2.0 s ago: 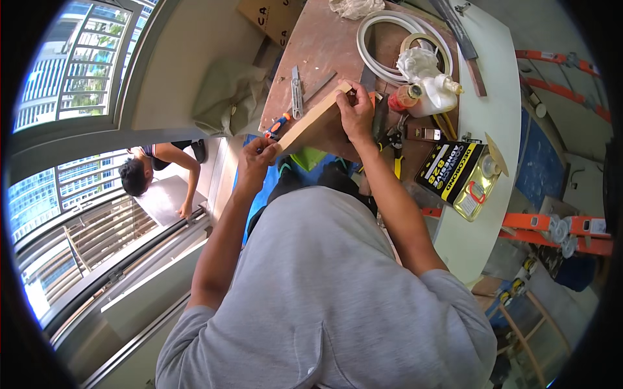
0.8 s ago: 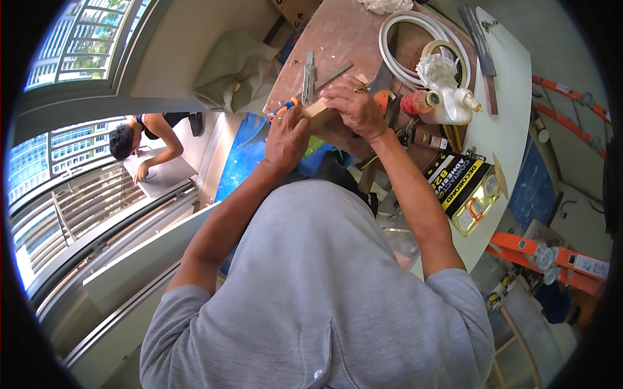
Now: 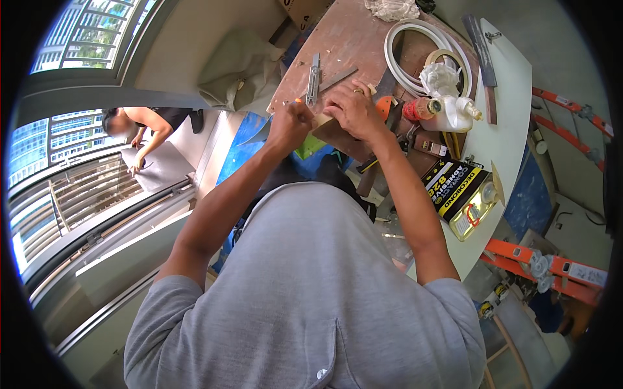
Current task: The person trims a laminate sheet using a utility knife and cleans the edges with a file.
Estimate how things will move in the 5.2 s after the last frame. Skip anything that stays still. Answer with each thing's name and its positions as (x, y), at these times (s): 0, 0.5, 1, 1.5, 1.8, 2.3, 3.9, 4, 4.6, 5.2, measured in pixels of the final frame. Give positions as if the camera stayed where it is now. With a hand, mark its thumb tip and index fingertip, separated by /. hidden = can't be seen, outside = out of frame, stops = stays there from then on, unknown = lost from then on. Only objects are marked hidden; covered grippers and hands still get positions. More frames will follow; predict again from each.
small laminated wooden board: (323, 119) (298, 94) (291, 144) (296, 152) (296, 157) (297, 164) (313, 114) (314, 112) (296, 91) (301, 69)
left hand: (312, 123)/(309, 120) (260, 71)/(262, 63) (254, 96)/(257, 96) (250, 111)/(253, 99) (284, 127)/(283, 103) (264, 143)/(257, 115) (187, 47)/(189, 13) (192, 53)/(203, 22) (224, 97)/(233, 61) (237, 46)/(252, 30)
right hand: (326, 110)/(328, 104) (313, 68)/(309, 52) (301, 110)/(299, 103) (301, 116)/(299, 104) (303, 116)/(304, 103) (331, 138)/(328, 117) (366, 111)/(367, 96) (372, 110)/(372, 95) (395, 106)/(388, 85) (399, 79)/(383, 72)

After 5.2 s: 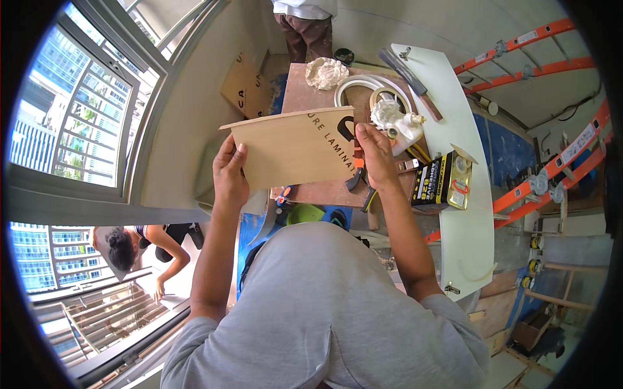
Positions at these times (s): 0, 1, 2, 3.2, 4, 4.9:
small laminated wooden board: (295, 148) (287, 167) (300, 174) (298, 165) (262, 169) (283, 171)
left hand: (244, 145)/(248, 130) (248, 166)/(256, 156) (255, 175)/(263, 176) (256, 168)/(264, 159) (242, 182)/(257, 171) (258, 171)/(252, 168)
right hand: (359, 126)/(347, 127) (325, 154)/(319, 141) (342, 148)/(335, 146) (325, 152)/(320, 147) (278, 158)/(265, 146) (312, 148)/(313, 143)

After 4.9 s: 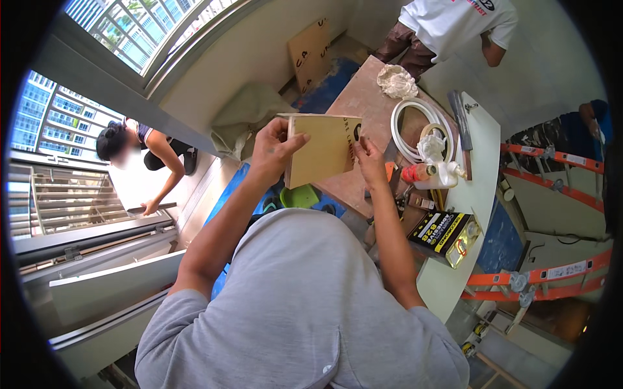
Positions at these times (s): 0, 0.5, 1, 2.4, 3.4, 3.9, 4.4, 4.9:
small laminated wooden board: (322, 148) (326, 177) (342, 189) (333, 174) (355, 190) (361, 173) stops
metal file with orange and black handle: (305, 172) (305, 172) (305, 172) (305, 172) (340, 152) (339, 168) stops
left hand: (306, 136)/(300, 130) (335, 153)/(325, 146) (342, 165)/(336, 157) (321, 150)/(322, 154) (316, 168)/(319, 161) (322, 183)/(316, 180) (322, 180)/(318, 168) (321, 177)/(318, 171)
right hand: (357, 142)/(358, 137) (344, 145)/(340, 131) (348, 156)/(344, 142) (331, 180)/(338, 173) (357, 185)/(366, 183) (355, 170)/(365, 167) (361, 167)/(364, 171) (353, 177)/(365, 163)

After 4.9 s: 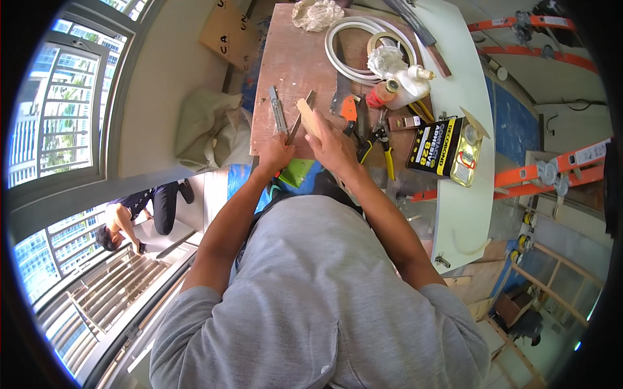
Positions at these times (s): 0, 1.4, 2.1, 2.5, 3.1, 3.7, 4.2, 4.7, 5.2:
small laminated wooden board: (314, 128) (263, 145) (283, 168) (284, 161) (285, 163) (285, 162) (287, 163) (285, 158) (284, 159)
metal file with orange and black handle: (294, 129) (225, 147) (238, 180) (245, 191) (242, 191) (243, 191) (241, 190) (241, 172) (246, 180)
left hand: (290, 146)/(283, 142) (234, 181)/(226, 165) (241, 222)/(236, 206) (244, 229)/(239, 211) (237, 233)/(235, 210) (239, 237)/(236, 211) (239, 234)/(236, 206) (238, 212)/(238, 187) (244, 220)/(245, 199)
right hand: (311, 136)/(318, 114) (259, 140)/(246, 130) (270, 179)/(255, 169) (270, 179)/(252, 168) (270, 186)/(254, 175) (270, 186)/(254, 175) (269, 188)/(255, 177) (269, 181)/(253, 168) (271, 181)/(253, 170)

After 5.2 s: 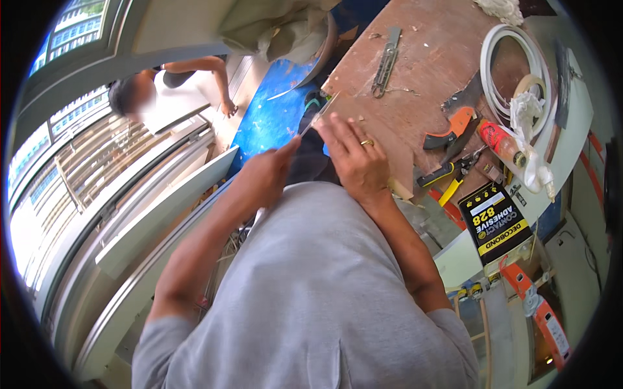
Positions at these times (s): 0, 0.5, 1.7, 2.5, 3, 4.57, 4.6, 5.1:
small laminated wooden board: (368, 134) (360, 129) (359, 130) (353, 128) (359, 125) (375, 148) (376, 147) (403, 151)
metal file with orange and black handle: (306, 129) (298, 127) (311, 120) (316, 133) (319, 116) (343, 86) (343, 83) (332, 83)
left hand: (280, 176)/(292, 149) (280, 169)/(286, 135) (291, 165)/(302, 126) (288, 188)/(302, 146) (297, 170)/(309, 132) (361, 138)/(354, 109) (361, 137)/(355, 109) (345, 123)/(339, 105)
right hand: (335, 148)/(322, 125) (345, 125)/(346, 103) (352, 131)/(342, 112) (351, 130)/(346, 112) (354, 124)/(347, 102) (367, 154)/(367, 126) (368, 153)/(366, 126) (359, 146)/(366, 123)

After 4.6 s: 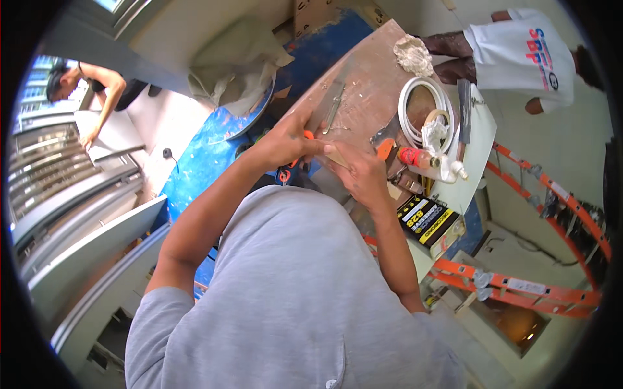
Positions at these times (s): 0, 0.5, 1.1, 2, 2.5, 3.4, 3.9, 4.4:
small laminated wooden board: (339, 158) (348, 171) (353, 164) (326, 185) (322, 221) (308, 224) (303, 225) (322, 206)
metal file with orange and black handle: (319, 112) (299, 117) (299, 112) (329, 109) (366, 148) (349, 160) (338, 157) (338, 113)
left hand: (331, 148)/(323, 132) (306, 148)/(301, 136) (307, 147)/(301, 128) (321, 136)/(323, 123) (341, 168)/(350, 159) (327, 175)/(335, 170) (319, 178)/(327, 170) (326, 144)/(335, 128)
right hand: (331, 164)/(332, 142) (316, 168)/(322, 149) (379, 169)/(392, 155) (371, 186)/(373, 186) (358, 242)/(360, 248) (333, 215)/(338, 207) (331, 248)/(342, 234) (370, 242)/(371, 224)

